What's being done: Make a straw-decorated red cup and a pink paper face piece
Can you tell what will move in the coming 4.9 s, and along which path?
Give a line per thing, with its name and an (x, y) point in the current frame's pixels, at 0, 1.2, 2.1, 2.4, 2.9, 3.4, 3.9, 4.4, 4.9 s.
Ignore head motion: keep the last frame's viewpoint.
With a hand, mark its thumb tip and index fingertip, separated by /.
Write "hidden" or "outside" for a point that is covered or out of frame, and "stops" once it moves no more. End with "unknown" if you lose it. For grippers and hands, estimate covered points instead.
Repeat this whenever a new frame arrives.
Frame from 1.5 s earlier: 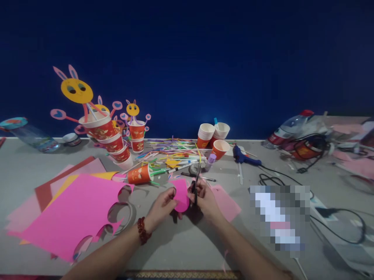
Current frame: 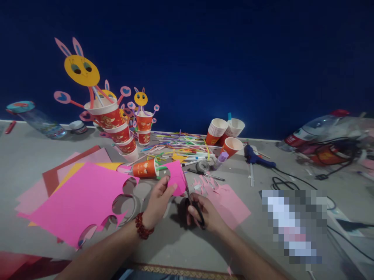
left hand: (177, 183)/(177, 184) (176, 183)/(177, 182) (175, 182)/(175, 183) (175, 182)/(174, 185) (173, 181)/(172, 185) (173, 181)/(171, 185) (173, 181)/(170, 185) (172, 181)/(169, 185) (176, 183)/(172, 190)
right hand: (188, 207)/(190, 210) (188, 207)/(192, 210) (188, 208)/(194, 210) (189, 208)/(194, 210) (186, 208)/(196, 210) (189, 207)/(197, 210) (187, 209)/(199, 209) (186, 210)/(200, 209) (186, 210)/(196, 210)

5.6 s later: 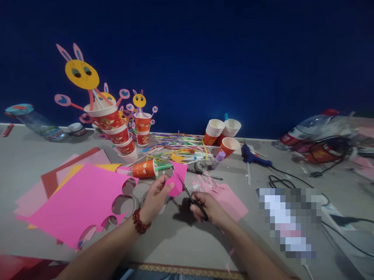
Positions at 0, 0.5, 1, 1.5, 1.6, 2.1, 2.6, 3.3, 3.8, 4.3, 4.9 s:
bright pink paper scrap: hidden hidden (183, 171) (185, 174) (186, 174) (186, 174) (187, 175) (189, 178) (190, 179) stops

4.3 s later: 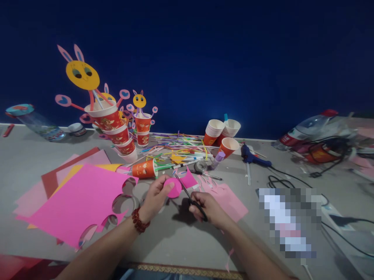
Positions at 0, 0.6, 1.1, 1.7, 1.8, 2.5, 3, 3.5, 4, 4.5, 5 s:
bright pink paper scrap: (189, 180) (190, 182) (190, 183) (190, 185) (190, 185) (192, 188) (191, 188) (193, 190) (193, 190) (192, 187) (192, 193)

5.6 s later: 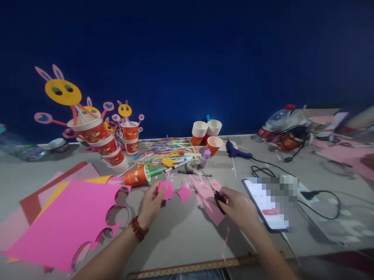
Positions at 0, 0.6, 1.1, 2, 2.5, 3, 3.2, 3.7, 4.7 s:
bright pink paper circle: (166, 191) (169, 194) (169, 192) (168, 192) (169, 191) (169, 192) (172, 191) (176, 195) (179, 216)
black-handled scissors: (216, 195) (226, 201) stops
left hand: (168, 185)/(166, 192) (173, 189)/(169, 196) (173, 188)/(170, 192) (172, 187)/(169, 193) (172, 187)/(168, 193) (173, 187)/(169, 193) (174, 186)/(173, 192) (177, 191)/(176, 188) (175, 222)/(182, 215)
right hand: (213, 195)/(223, 203) (236, 197)/(241, 198) (249, 193)/(267, 182) (253, 196)/(270, 183) (253, 196)/(269, 184) (252, 194)/(270, 185) (237, 191)/(241, 180) (181, 193)/(176, 186) (269, 161)/(265, 159)

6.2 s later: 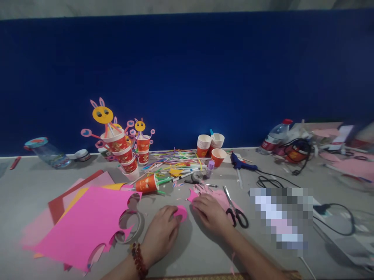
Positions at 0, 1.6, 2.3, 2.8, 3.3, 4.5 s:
white marker with blue tip: hidden hidden (180, 153) (196, 208) (216, 211) (196, 205)
small white marker cap: hidden hidden hidden (180, 220) (184, 234) (182, 236)
left hand: (175, 224)/(184, 218) (181, 233)/(188, 220) (179, 226)/(185, 214) (183, 222)/(185, 226) (181, 236)/(173, 261) (181, 238)/(184, 229)

